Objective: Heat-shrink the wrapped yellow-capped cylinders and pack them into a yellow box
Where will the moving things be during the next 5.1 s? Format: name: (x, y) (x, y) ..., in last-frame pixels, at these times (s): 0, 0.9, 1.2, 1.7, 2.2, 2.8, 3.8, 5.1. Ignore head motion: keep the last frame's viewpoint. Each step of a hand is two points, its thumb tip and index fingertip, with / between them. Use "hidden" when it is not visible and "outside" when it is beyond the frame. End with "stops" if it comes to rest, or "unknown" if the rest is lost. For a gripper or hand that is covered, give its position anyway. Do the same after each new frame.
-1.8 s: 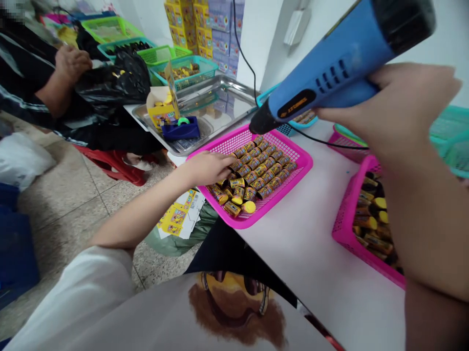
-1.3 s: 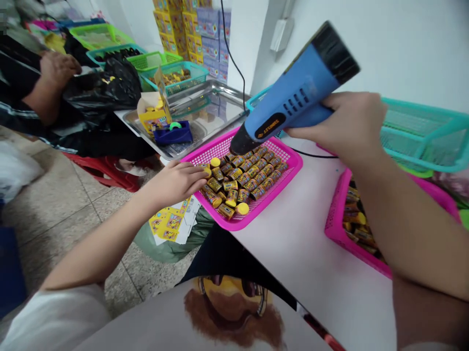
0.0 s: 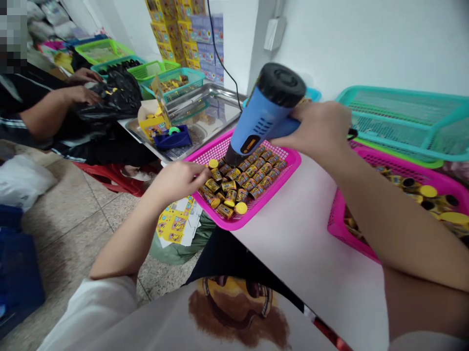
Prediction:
blue heat gun: (264, 113) (273, 111) (244, 113) (264, 119) (278, 125) (353, 77) (264, 117) hidden
left hand: (209, 173)/(204, 183) (182, 160)/(187, 166) (173, 176)/(182, 183) (172, 183)/(178, 189) (191, 185)/(192, 190) (258, 206)/(266, 194) (141, 202)/(159, 177) (251, 189)/(254, 182)
right hand: (269, 137)/(282, 121) (274, 139)/(290, 125) (252, 135)/(262, 119) (272, 143)/(283, 124) (284, 149)/(298, 128) (329, 121)/(359, 109) (271, 144)/(283, 123) unknown

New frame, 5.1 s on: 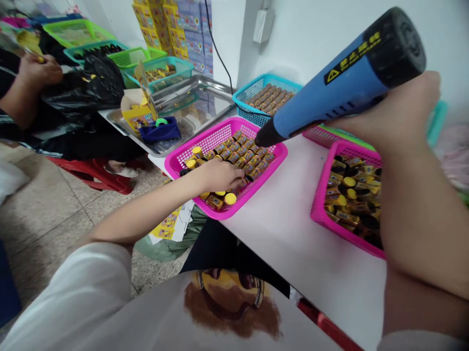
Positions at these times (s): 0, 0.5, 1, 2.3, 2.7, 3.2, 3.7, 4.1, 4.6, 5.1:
blue heat gun: hidden (330, 89) (279, 104) (281, 95) (263, 96) (266, 108) (267, 83) (256, 93) (242, 98) (268, 83)
left hand: (240, 181)/(244, 175) (230, 185)/(224, 187) (207, 156)/(202, 160) (213, 161)/(216, 161) (189, 160)/(191, 160) (187, 154)/(190, 157) (216, 149)/(217, 143) (224, 179)/(227, 177) (178, 145)/(183, 150) (205, 146)/(203, 150)

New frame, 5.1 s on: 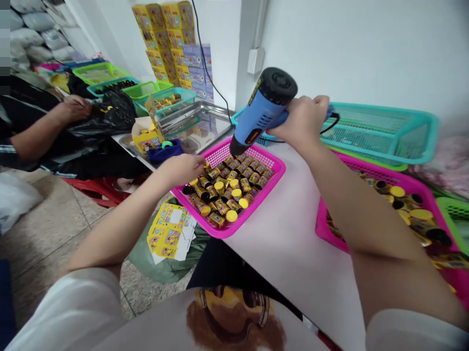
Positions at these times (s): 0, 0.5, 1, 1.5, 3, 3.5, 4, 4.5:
blue heat gun: (262, 109) (272, 101) (251, 114) (247, 123) (259, 114) (247, 121) (259, 116) (250, 113)
left hand: (207, 165)/(206, 168) (224, 169)/(219, 171) (196, 179)/(191, 185) (197, 175)/(192, 182) (191, 159)/(195, 162) (168, 181)/(179, 182) (175, 181)/(183, 181) (161, 182)/(170, 182)
right hand: (268, 123)/(276, 120) (275, 118)/(286, 114) (257, 128)/(267, 124) (257, 132)/(262, 129) (266, 125)/(273, 121) (254, 128)/(262, 125) (270, 125)/(273, 119) (259, 123)/(264, 118)

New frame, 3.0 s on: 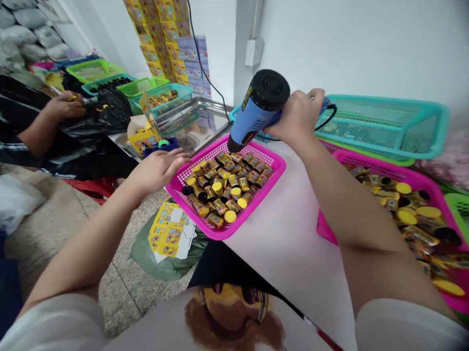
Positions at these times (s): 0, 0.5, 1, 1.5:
blue heat gun: (257, 110) (245, 117) (256, 112) (247, 109)
left hand: (187, 160)/(192, 161) (163, 183)/(175, 183) (170, 183)/(179, 182) (155, 184)/(166, 183)
right hand: (265, 122)/(272, 117) (252, 125)/(260, 122) (268, 122)/(271, 115) (257, 119)/(263, 115)

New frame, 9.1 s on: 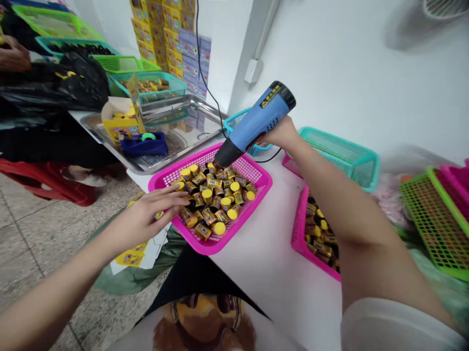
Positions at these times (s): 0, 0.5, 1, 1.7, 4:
blue heat gun: (256, 123) (260, 121) (265, 120) (276, 102) (233, 88)
left hand: (177, 209)/(190, 206) (170, 226)/(164, 207) (180, 239)/(168, 212) (203, 261)/(205, 249) (205, 260)/(206, 248)

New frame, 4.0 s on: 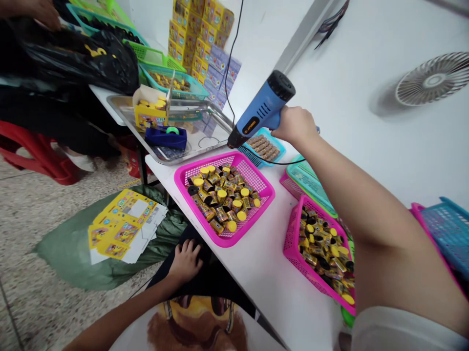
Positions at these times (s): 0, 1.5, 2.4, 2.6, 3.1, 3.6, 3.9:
blue heat gun: (262, 108) (214, 152) stops
shallow pink basket of wrapped cylinders: (224, 197) (224, 197) (224, 197) (224, 197) (255, 221) (264, 221) (265, 223)
wrapped yellow-capped cylinder: hidden hidden hidden hidden (221, 251) (221, 251) (228, 241)
left hand: (199, 258)/(201, 246) (196, 256)/(197, 245) (189, 260)/(193, 259) (177, 230)/(182, 223) (212, 246)/(193, 237) unknown
right hand: (271, 121)/(275, 113) (215, 153)/(213, 153) (224, 315)/(212, 317) (260, 330)/(257, 327) (282, 293)/(283, 291) (270, 289)/(275, 285) (266, 290)/(273, 285)

